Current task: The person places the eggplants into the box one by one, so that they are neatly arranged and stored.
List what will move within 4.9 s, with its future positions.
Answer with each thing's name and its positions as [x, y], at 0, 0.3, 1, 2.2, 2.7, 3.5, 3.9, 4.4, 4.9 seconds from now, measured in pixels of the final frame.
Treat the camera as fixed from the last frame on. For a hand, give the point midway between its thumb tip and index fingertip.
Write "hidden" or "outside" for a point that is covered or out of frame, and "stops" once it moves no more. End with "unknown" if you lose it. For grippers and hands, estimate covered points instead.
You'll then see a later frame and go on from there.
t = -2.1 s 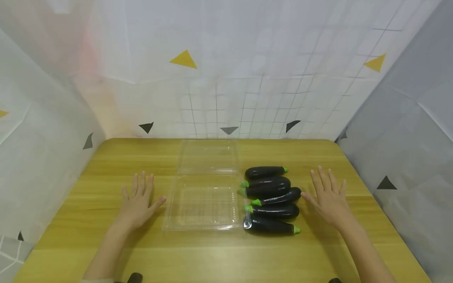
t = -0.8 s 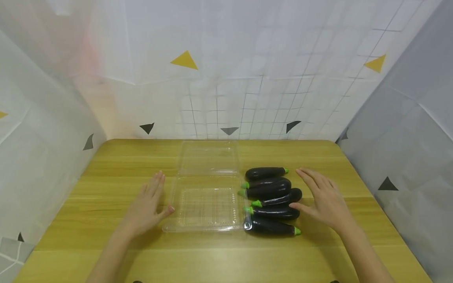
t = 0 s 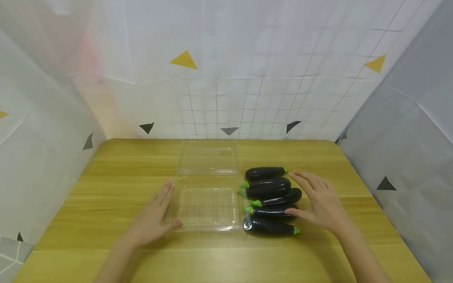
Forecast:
dark purple eggplant with green stem: [270, 226] [270, 226] [270, 226] [271, 227] [272, 230] [295, 225] [288, 210] [276, 200] [273, 196]
right hand: [293, 194] [290, 196] [290, 201] [280, 228] [281, 233] [306, 227] [297, 214] [286, 205] [282, 200]

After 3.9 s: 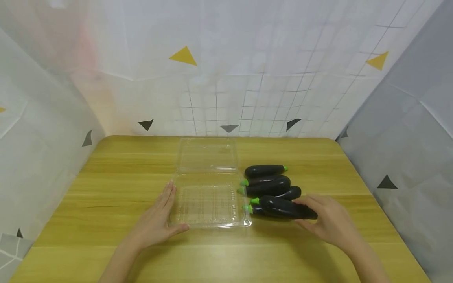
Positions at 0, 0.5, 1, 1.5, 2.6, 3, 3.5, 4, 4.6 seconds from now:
dark purple eggplant with green stem: [287, 208] [275, 199] [272, 195] [267, 190] [256, 182] [252, 181] [247, 179] [240, 179] [234, 177]
right hand: [296, 212] [285, 203] [281, 198] [279, 195] [266, 187] [261, 186] [258, 185] [252, 184] [245, 182]

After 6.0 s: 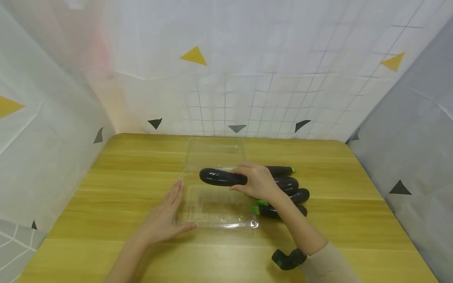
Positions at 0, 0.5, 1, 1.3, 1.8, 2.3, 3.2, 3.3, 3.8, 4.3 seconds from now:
dark purple eggplant with green stem: [226, 178] [219, 180] [215, 185] stops
right hand: [235, 182] [228, 183] [224, 189] [223, 191] [223, 192] [224, 190] [227, 185] [228, 186] [240, 189] [258, 194]

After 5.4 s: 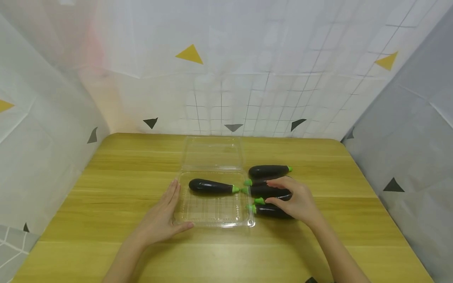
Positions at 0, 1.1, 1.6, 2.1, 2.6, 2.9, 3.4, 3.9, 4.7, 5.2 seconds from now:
dark purple eggplant with green stem: [275, 211] [275, 211] [275, 211] [275, 211] [275, 211] [275, 211] [278, 211] [279, 214] [282, 216] [289, 211]
right hand: [271, 194] [279, 196] [284, 199] [285, 203] [287, 205] [288, 208] [289, 211] [287, 216] [290, 219] [297, 215]

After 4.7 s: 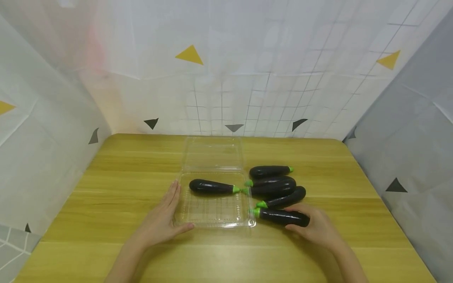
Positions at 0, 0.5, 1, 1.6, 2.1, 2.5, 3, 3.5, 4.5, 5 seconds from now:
dark purple eggplant with green stem: [282, 217] [289, 213] [292, 209] [285, 206] [278, 201] [271, 198] [263, 192] [254, 190] [239, 187] [230, 189]
right hand: [290, 219] [298, 215] [302, 212] [296, 209] [287, 205] [281, 201] [272, 196] [262, 193] [250, 191] [242, 192]

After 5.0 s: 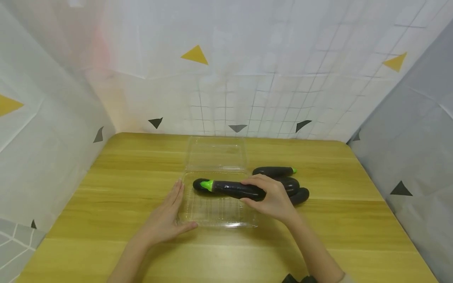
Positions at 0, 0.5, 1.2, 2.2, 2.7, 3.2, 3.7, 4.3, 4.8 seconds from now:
dark purple eggplant with green stem: [234, 189] [225, 192] [218, 195] [218, 198] [219, 200] [219, 201] [219, 203] [220, 208] [221, 209]
right hand: [245, 193] [236, 194] [230, 197] [229, 200] [228, 202] [228, 203] [227, 203] [227, 205] [235, 200]

